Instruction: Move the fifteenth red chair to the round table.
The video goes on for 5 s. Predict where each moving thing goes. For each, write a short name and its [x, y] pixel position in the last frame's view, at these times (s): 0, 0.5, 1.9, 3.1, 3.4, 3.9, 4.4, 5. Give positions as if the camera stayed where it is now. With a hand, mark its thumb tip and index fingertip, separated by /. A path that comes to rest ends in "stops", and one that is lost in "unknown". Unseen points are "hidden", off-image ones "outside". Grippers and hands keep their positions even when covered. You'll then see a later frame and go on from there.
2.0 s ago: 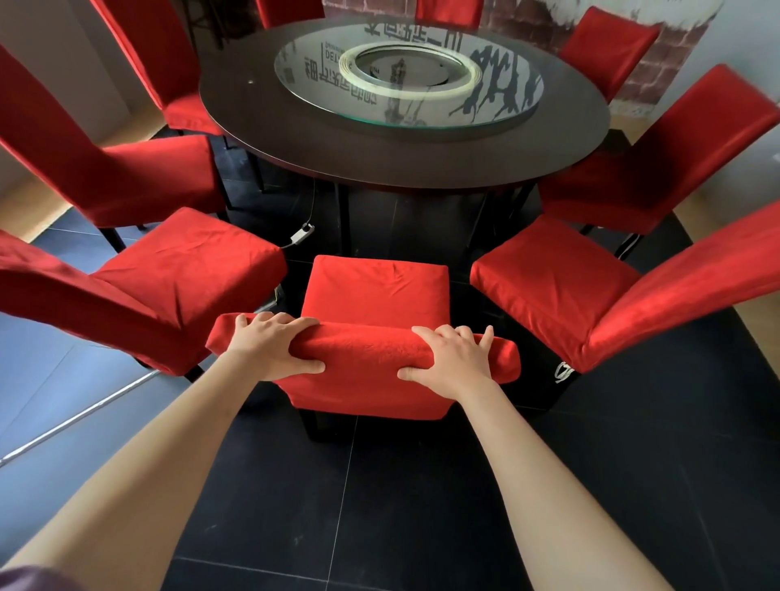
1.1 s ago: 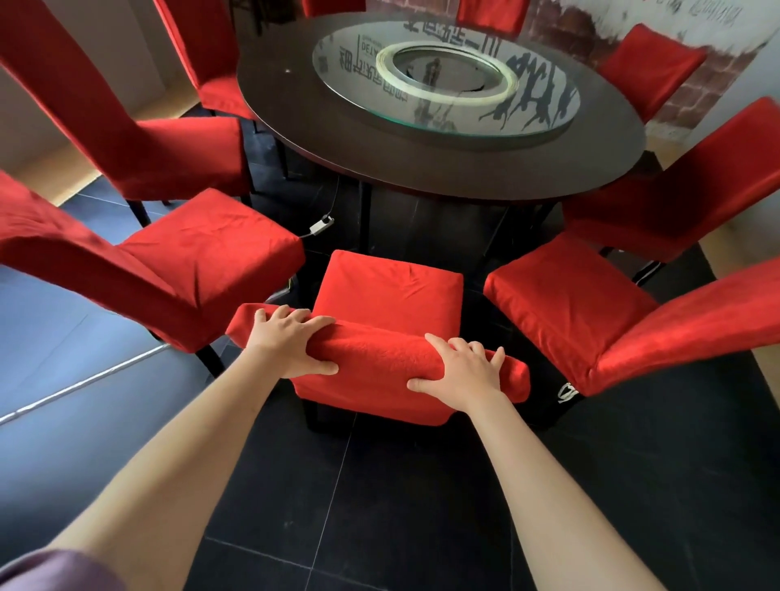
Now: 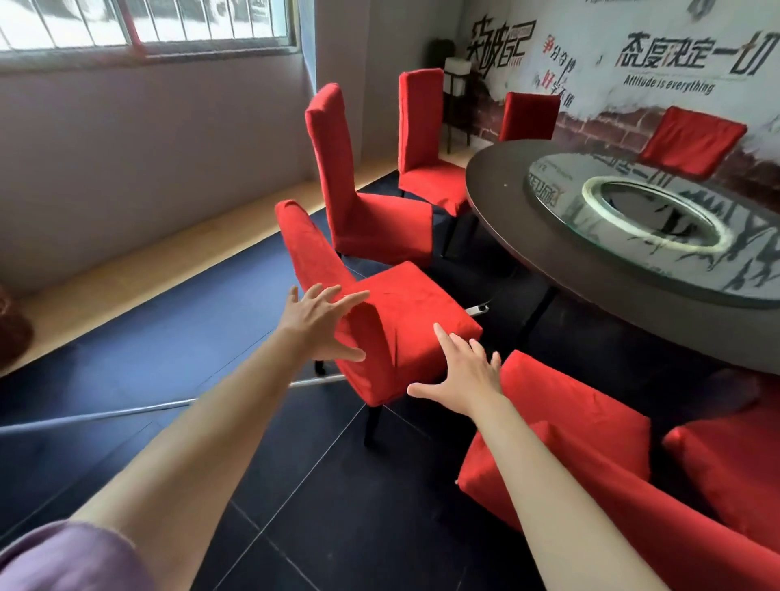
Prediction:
left hand: [365, 356]/[367, 286] [309, 288]/[317, 230] [296, 259]/[327, 230] [303, 254]/[332, 236] [305, 247]/[336, 231] [300, 245]/[331, 232] [314, 239]/[343, 226] [315, 239]/[344, 226]
right hand: [407, 386]/[437, 320] [337, 306]/[371, 250] [303, 281]/[354, 259] [313, 275]/[355, 271] [315, 267]/[357, 271] [308, 265]/[349, 271] [321, 257]/[361, 263] [323, 258]/[363, 263]

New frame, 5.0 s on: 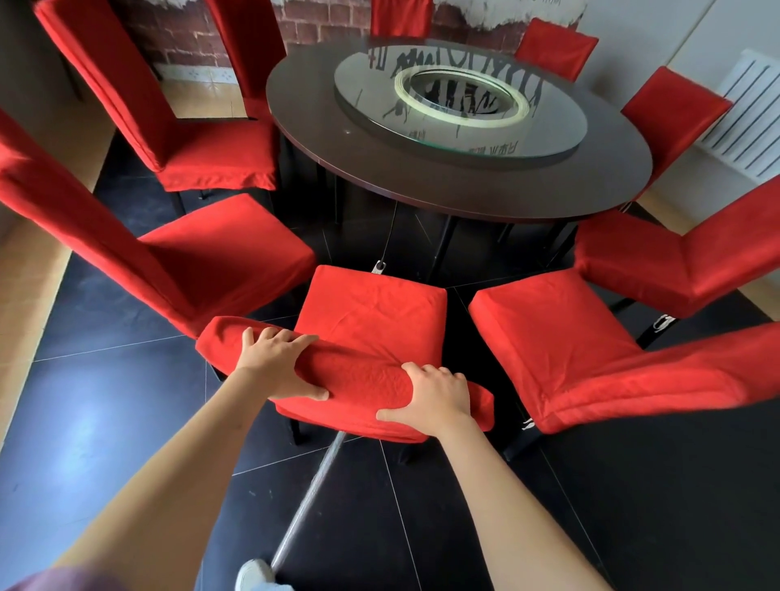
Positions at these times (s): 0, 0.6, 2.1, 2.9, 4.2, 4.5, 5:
red covered chair: [177, 256] [177, 256] [177, 256] [177, 256] [180, 248] [174, 248] [161, 241]
left hand: [329, 397]/[318, 334] [303, 393]/[275, 312] outside outside outside/[20, 108] outside/[8, 115] outside/[9, 104]
right hand: [375, 412]/[407, 363] [372, 414]/[392, 335] outside outside outside/[56, 141] outside/[58, 152] outside/[31, 152]

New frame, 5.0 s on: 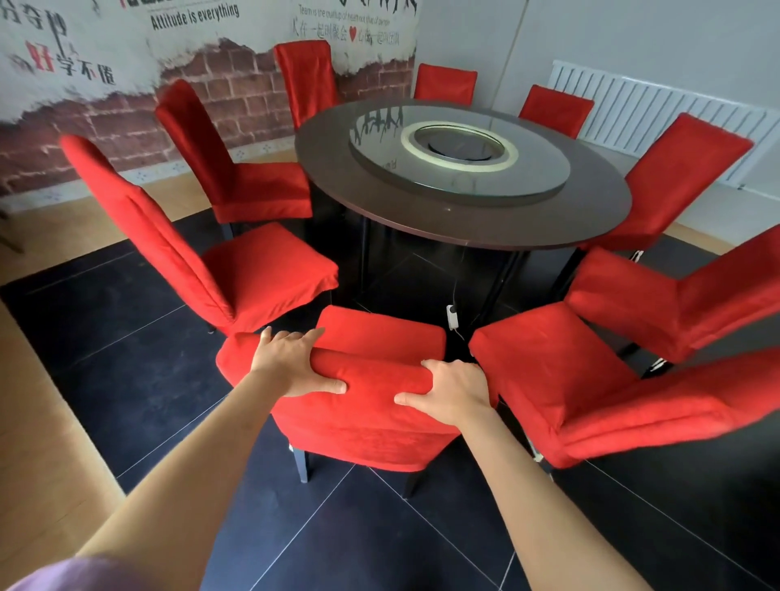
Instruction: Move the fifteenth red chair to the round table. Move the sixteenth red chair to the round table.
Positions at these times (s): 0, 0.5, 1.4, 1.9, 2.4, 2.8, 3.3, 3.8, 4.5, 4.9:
red covered chair: [366, 390] [356, 381] [343, 370] [342, 368] [344, 368] [240, 296] stops
left hand: [349, 386]/[323, 325] [322, 360]/[308, 309] [297, 340]/[289, 303] [296, 340]/[289, 301] [295, 343]/[281, 299] [269, 346]/[242, 287] [137, 326]/[88, 274] outside [28, 188]/[2, 145] [67, 168]/[64, 130]
right hand: [393, 393]/[424, 359] [360, 372]/[398, 349] [330, 356]/[373, 349] [330, 354]/[371, 338] [330, 355]/[371, 338] [320, 356]/[359, 303] [192, 314]/[220, 254] [42, 272]/[73, 212] [63, 183]/[92, 140] [84, 177]/[122, 144]

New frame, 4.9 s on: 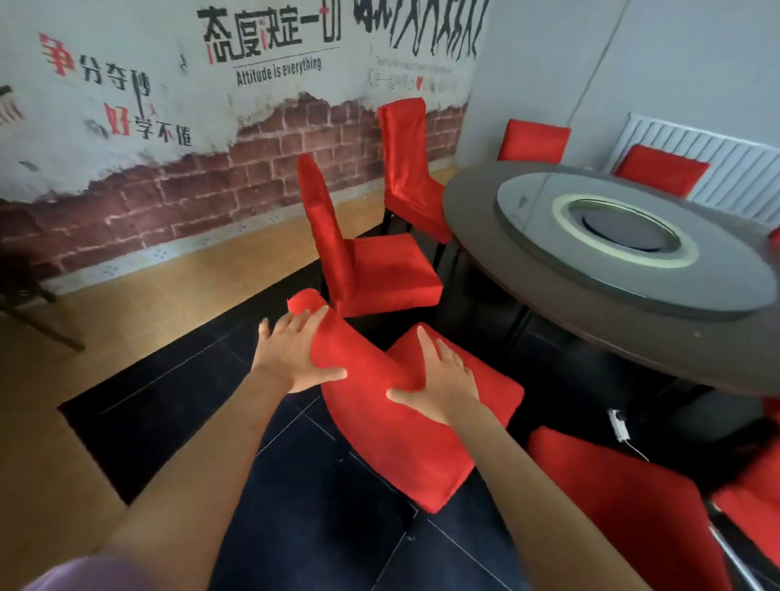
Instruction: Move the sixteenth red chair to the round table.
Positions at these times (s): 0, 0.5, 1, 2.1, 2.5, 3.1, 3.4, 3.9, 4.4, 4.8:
red covered chair: [396, 402] [410, 406] [411, 408] [375, 388] [385, 393] [388, 384] [388, 383] [388, 386] stops
left hand: [345, 369]/[324, 301] [364, 367]/[377, 315] [366, 370]/[370, 325] [294, 321]/[314, 297] [297, 318]/[324, 298] [305, 301]/[332, 284] [301, 299]/[331, 283] [303, 301]/[324, 279] [292, 295]/[311, 261] [255, 248]/[264, 213]
right hand: [387, 392]/[421, 325] [389, 389]/[440, 348] [393, 392]/[440, 400] [309, 343]/[347, 362] [318, 343]/[359, 361] [321, 326]/[356, 345] [319, 326]/[354, 345] [311, 320]/[354, 341] [307, 315]/[356, 307] [282, 265]/[322, 243]

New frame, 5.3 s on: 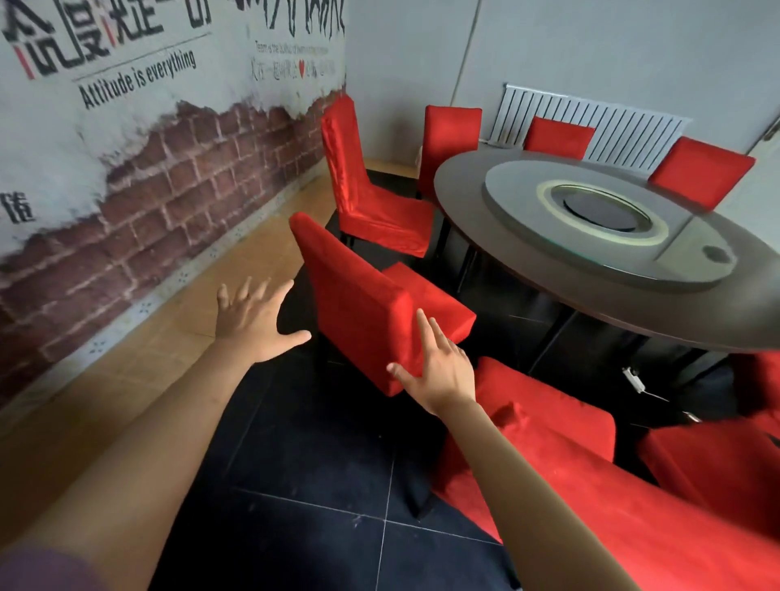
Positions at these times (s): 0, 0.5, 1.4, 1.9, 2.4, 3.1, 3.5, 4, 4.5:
red covered chair: [378, 311] [378, 311] [378, 311] [381, 310] [373, 307] [355, 297] [360, 290] [368, 288] [370, 289]
left hand: [312, 329]/[289, 273] [307, 275]/[297, 233] [336, 257]/[349, 235] [340, 260]/[354, 242] [321, 249]/[342, 237] [287, 222]/[319, 221] [295, 211]/[328, 213] [305, 207]/[336, 211] [306, 209]/[336, 213]
right hand: [390, 363]/[423, 307] [351, 288]/[381, 250] [353, 268]/[388, 254] [352, 282]/[390, 272] [333, 273]/[371, 270] [293, 247]/[329, 253] [296, 232]/[331, 244] [306, 228]/[338, 237] [307, 230]/[339, 237]

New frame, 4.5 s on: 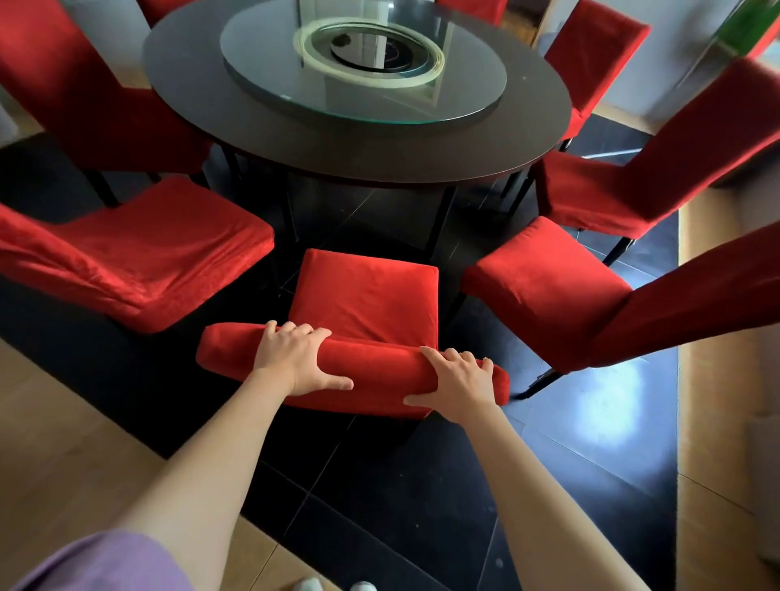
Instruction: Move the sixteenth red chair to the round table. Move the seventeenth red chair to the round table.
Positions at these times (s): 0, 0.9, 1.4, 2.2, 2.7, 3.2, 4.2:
left hand: [357, 381]/[328, 328] [329, 386]/[294, 311] [223, 376]/[147, 287] outside outside outside outside
right hand: [401, 396]/[421, 345] [404, 398]/[428, 326] [324, 383]/[347, 296] outside outside outside outside

